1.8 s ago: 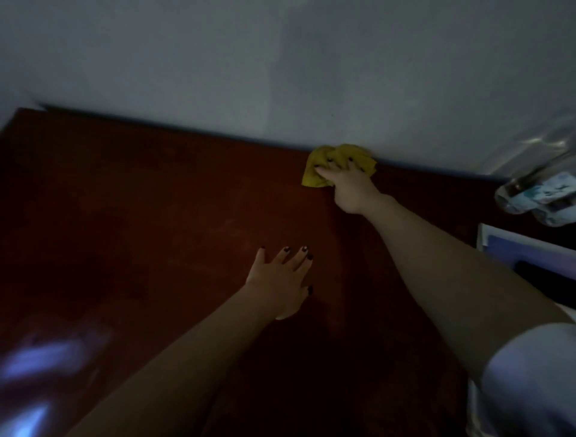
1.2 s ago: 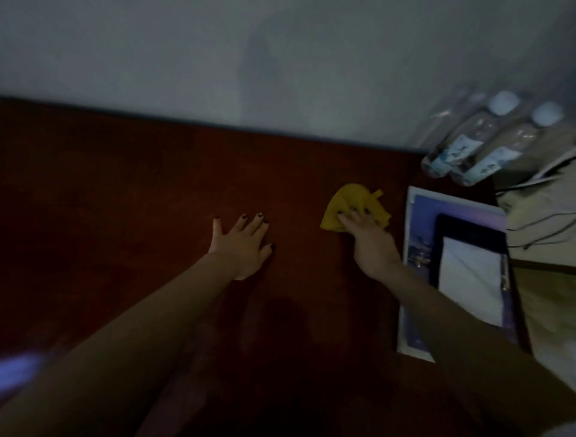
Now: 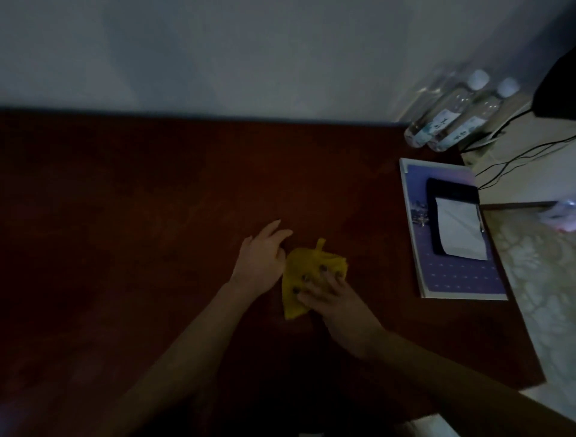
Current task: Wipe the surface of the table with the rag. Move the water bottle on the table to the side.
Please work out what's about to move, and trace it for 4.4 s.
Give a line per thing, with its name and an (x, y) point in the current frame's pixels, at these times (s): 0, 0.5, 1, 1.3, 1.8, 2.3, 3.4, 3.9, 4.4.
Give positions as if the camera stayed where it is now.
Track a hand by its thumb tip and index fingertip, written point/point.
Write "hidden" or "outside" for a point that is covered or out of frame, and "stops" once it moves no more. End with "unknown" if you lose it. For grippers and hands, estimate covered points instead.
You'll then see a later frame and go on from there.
yellow rag: (311, 277) (237, 239) (287, 353) (395, 325) (426, 331) stops
purple book stack with black notepad on top: (450, 225) (450, 225) (450, 225) (450, 225) (449, 228) (439, 227) (163, 205) outside outside
left hand: (281, 245)/(291, 226) (183, 308)/(188, 279) (277, 313)/(274, 284) (380, 312)/(376, 285) (433, 282)/(425, 279) (429, 277)/(412, 276) (102, 276)/(89, 285) outside outside
right hand: (325, 316)/(298, 297) (241, 258)/(216, 250) (329, 367)/(301, 379) (443, 344)/(427, 346) (497, 277)/(493, 256) (487, 266)/(490, 242) (192, 251)/(199, 218) outside outside

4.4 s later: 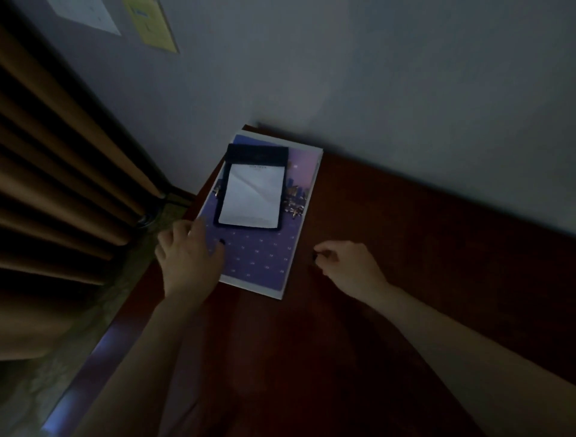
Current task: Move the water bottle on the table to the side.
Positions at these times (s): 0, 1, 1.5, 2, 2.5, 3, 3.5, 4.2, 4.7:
left hand: (218, 240)/(201, 215) outside outside outside outside outside outside outside outside
right hand: (316, 252)/(311, 243) outside outside outside outside outside outside outside outside

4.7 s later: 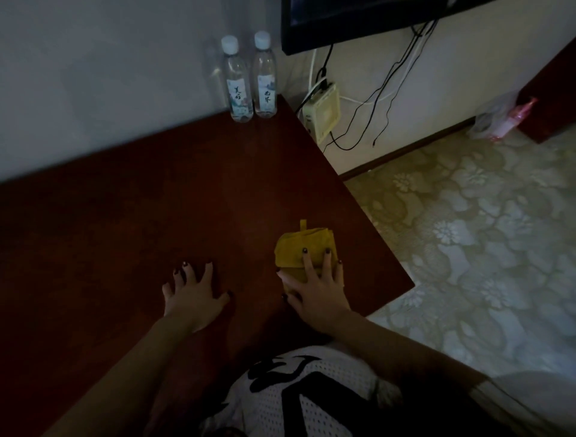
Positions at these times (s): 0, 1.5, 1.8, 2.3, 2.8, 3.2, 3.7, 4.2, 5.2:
yellow rag: (306, 257) (374, 247) (294, 254) (318, 201) (240, 244) (326, 195) (223, 280) (270, 201) (204, 251)
left hand: (229, 287)/(207, 257) (231, 292)/(207, 256) (228, 289)/(207, 256) (218, 296)/(207, 257) (216, 297)/(208, 257) (210, 299)/(206, 256) (186, 293)/(184, 260) (168, 306)/(152, 269) (145, 309)/(146, 270)
right hand: (286, 293)/(280, 271) (364, 275)/(366, 246) (283, 294)/(274, 264) (309, 226)/(304, 204) (234, 284)/(223, 260) (324, 221)/(315, 200) (225, 326)/(209, 301) (276, 227)/(261, 211) (227, 266)/(212, 268)

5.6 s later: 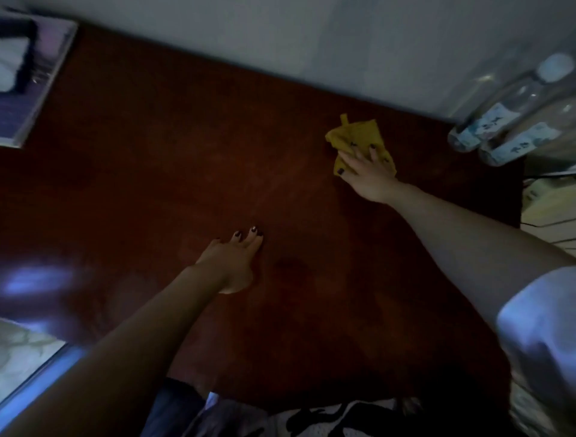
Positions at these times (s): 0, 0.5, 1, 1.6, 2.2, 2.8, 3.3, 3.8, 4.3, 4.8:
yellow rag: (361, 146) (280, 208) (421, 184) (325, 200) (465, 298) (490, 223) (357, 264) (475, 222) (370, 176) (429, 235)
left hand: (245, 267)/(261, 229) (243, 267)/(263, 228) (244, 267)/(262, 229) (255, 248)/(255, 230) (350, 259)/(362, 224) (344, 262)/(361, 226) (338, 233)/(356, 217) (324, 239)/(340, 203) (325, 239)/(341, 205) (340, 211)/(345, 199)
right hand: (339, 169)/(339, 149) (277, 240)/(265, 222) (401, 196)/(400, 178) (321, 225)/(309, 208) (441, 328)/(439, 299) (481, 243)/(477, 221) (359, 306)/(345, 282) (469, 245)/(465, 223) (355, 201)/(350, 176) (431, 260)/(416, 240)

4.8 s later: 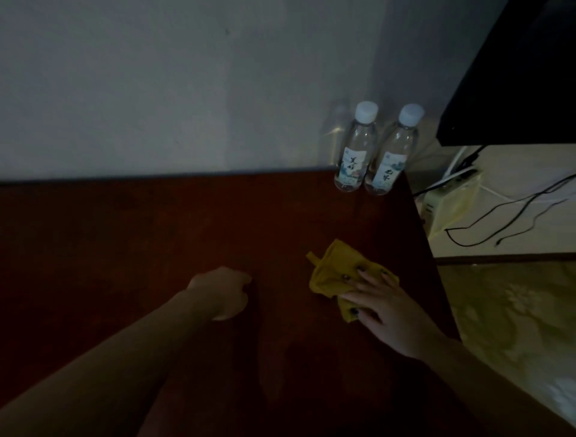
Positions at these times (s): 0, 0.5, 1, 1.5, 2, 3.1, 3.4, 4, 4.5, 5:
yellow rag: (350, 278) (369, 268) (369, 268) hidden hidden (368, 262) (360, 239) (266, 203) (375, 210) (378, 180)
clear water bottle with white cap: (356, 151) (358, 148) (311, 166) (55, 184) outside outside stops
clear water bottle with white cap: (392, 155) (392, 155) (337, 174) (75, 192) outside outside stops
left hand: (244, 287)/(253, 271) (368, 161)/(338, 119) (306, 172)/(292, 137) (33, 189)/(22, 161) outside (303, 305)/(280, 258) (274, 259)/(243, 223) (280, 268)/(240, 227) (284, 269)/(242, 224) (284, 269)/(241, 221)
right hand: (352, 308)/(334, 291) (382, 191)/(403, 160) (315, 193)/(339, 164) (72, 218)/(76, 185) outside (360, 299)/(352, 264) (352, 265)/(342, 239) (250, 235)/(244, 214) (368, 240)/(358, 222) (359, 200)/(361, 179)

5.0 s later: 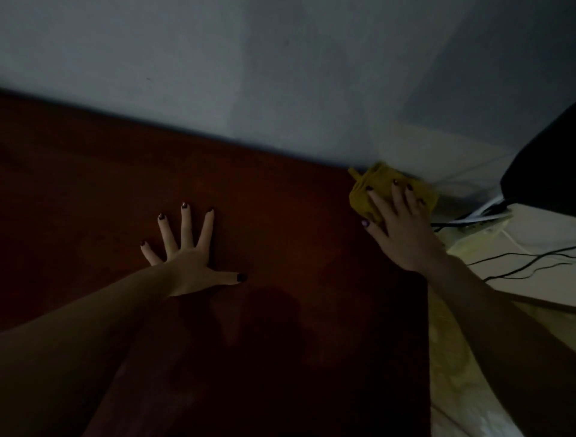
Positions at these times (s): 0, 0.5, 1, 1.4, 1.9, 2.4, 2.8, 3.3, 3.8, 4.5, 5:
yellow rag: (392, 194) (381, 307) (367, 196) (238, 172) (395, 228) (173, 222) (131, 157) (125, 300) (128, 196) (218, 350) (88, 433)
left hand: (251, 283)/(213, 209) (251, 284)/(214, 211) (252, 282)/(212, 210) (250, 280)/(210, 210) (249, 279)/(213, 208) (77, 241)/(99, 220) outside (27, 271)/(30, 231) (20, 268)/(34, 232) (47, 386)/(62, 325) outside/(10, 409)
right hand: (364, 218)/(374, 190) (350, 355)/(357, 305) (336, 221)/(345, 189) (215, 199)/(217, 170) (370, 251)/(380, 222) (130, 261)/(164, 219) (96, 192)/(117, 160) (126, 354)/(118, 313) (92, 229)/(108, 197) (197, 390)/(195, 343) outside

